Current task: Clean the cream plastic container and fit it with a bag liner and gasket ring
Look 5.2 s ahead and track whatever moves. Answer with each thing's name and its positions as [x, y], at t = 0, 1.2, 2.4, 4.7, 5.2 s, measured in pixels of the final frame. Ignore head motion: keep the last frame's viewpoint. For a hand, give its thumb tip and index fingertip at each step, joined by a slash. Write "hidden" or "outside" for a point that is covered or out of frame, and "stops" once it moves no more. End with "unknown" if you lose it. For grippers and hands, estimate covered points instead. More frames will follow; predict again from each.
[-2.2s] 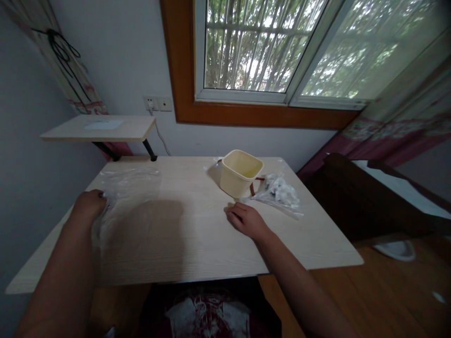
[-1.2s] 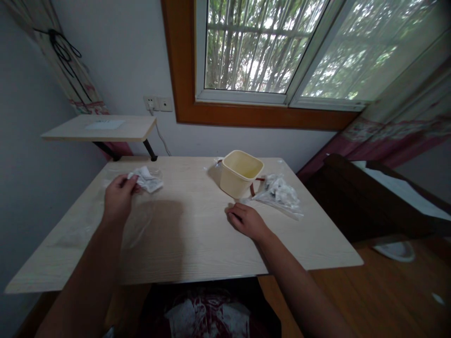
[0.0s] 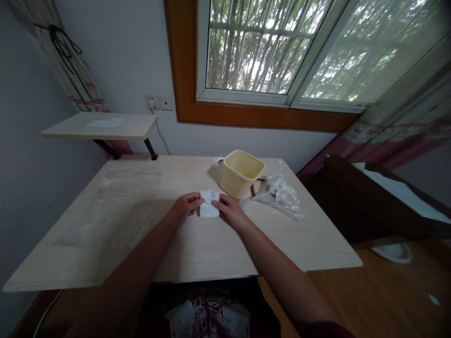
cream plastic container: [242, 174] [242, 173] [203, 170] [202, 193] hidden
white tissue: [209, 204] hidden [229, 192] stops
left hand: [207, 201]/[205, 202] [222, 177]/[227, 165] [192, 186]/[184, 164] unknown

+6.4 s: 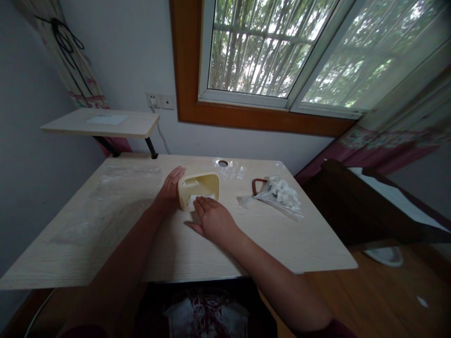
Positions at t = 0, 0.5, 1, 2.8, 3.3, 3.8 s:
cream plastic container: [198, 191] hidden hidden [202, 170] [202, 169] hidden
right hand: [187, 225]/[194, 202] [185, 209]/[188, 192] [193, 203]/[192, 189] [191, 183]/[196, 185] [199, 188]/[203, 189] [204, 195]/[205, 191]

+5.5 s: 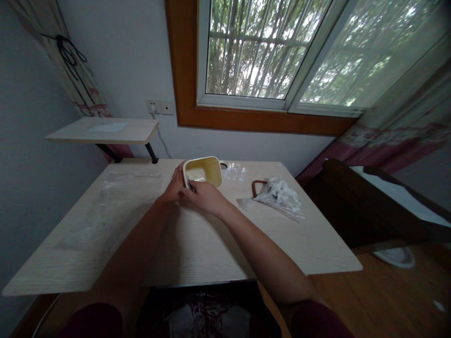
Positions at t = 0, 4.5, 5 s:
right hand: [184, 189]/[187, 191] [215, 201]/[209, 192] [215, 201]/[209, 194]

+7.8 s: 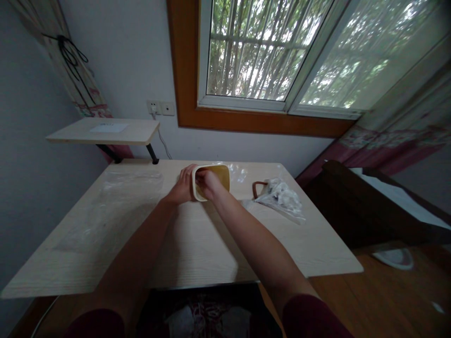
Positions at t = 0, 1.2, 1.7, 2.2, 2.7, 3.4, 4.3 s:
white tissue: hidden [199, 177] [197, 178] hidden hidden [216, 193] [213, 194]
right hand: [195, 175]/[192, 172] [199, 177]/[198, 172] [196, 181]/[190, 174] [200, 185]/[187, 178] [200, 199]/[192, 195] [224, 205]/[219, 196] [208, 218]/[204, 200]

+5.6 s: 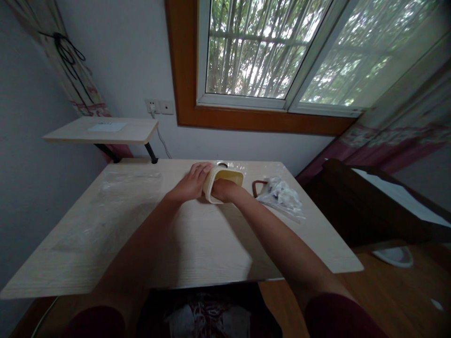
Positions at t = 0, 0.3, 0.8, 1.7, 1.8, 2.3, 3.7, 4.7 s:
white tissue: hidden hidden hidden [219, 196] [219, 196] [219, 198] [209, 195] hidden

